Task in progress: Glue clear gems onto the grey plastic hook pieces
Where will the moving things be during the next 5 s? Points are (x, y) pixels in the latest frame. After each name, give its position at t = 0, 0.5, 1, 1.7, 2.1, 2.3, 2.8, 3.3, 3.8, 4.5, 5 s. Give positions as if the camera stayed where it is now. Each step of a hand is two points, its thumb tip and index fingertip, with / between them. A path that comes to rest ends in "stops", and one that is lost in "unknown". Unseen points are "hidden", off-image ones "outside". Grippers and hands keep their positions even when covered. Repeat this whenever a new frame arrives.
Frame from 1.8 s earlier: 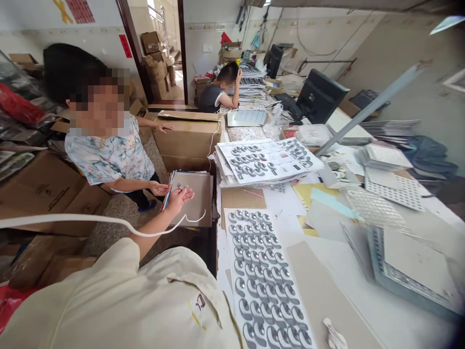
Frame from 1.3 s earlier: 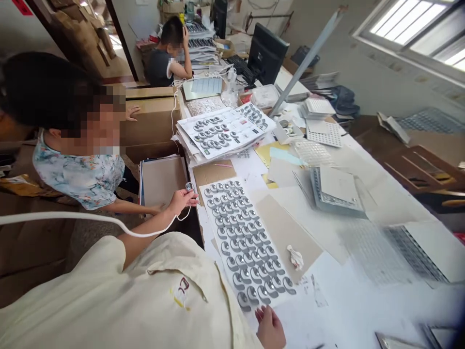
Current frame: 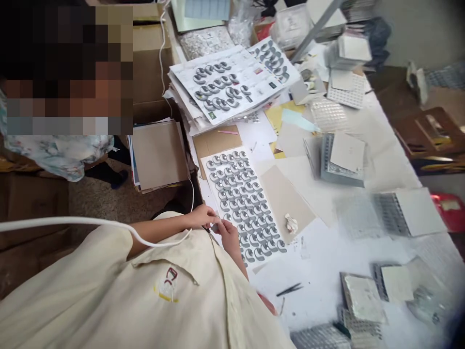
grey plastic hook piece: (215, 224) (216, 222) (229, 220) (240, 225) (238, 215) (232, 211) (231, 205) (227, 203) (223, 199) (251, 212) (253, 229)
red glue squeeze bottle: (267, 304) (267, 304) (267, 304) (267, 304) (267, 304) (267, 304) (267, 304) (264, 297) (271, 305) (341, 317) (310, 311)
left hand: (221, 222)/(217, 220) (219, 222)/(214, 221) (234, 222)/(226, 220) (249, 223)/(238, 221) (235, 212)/(235, 213) (233, 208)/(234, 206) (233, 205)/(235, 201) (230, 201)/(231, 200) (232, 188)/(226, 196) (252, 216)/(247, 210) (260, 239)/(253, 227)
right hand: (217, 219)/(214, 222) (220, 218)/(223, 219) (226, 222)/(227, 219) (239, 225)/(237, 223) (232, 227)/(232, 223) (259, 275)/(261, 270) (262, 310)/(270, 297) (263, 299)/(265, 291) (265, 302)/(274, 299) (316, 293)/(318, 288) (276, 286)/(285, 280)

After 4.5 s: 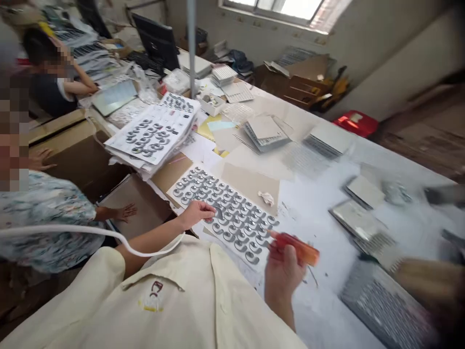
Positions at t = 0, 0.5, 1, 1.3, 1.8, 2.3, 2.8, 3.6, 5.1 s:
grey plastic hook piece: (216, 212) (224, 225) (228, 229) (229, 232) stops
red glue squeeze bottle: (295, 249) (273, 260) (279, 260) (279, 260) (273, 257) (270, 255) stops
left hand: (217, 216)/(213, 213) (229, 230)/(226, 223) (234, 238)/(232, 229) (233, 240)/(232, 232) stops
right hand: (286, 244)/(291, 239) (255, 260)/(263, 250) (255, 256)/(262, 248) (253, 253)/(263, 248) (248, 251)/(260, 248) (246, 250)/(257, 247) stops

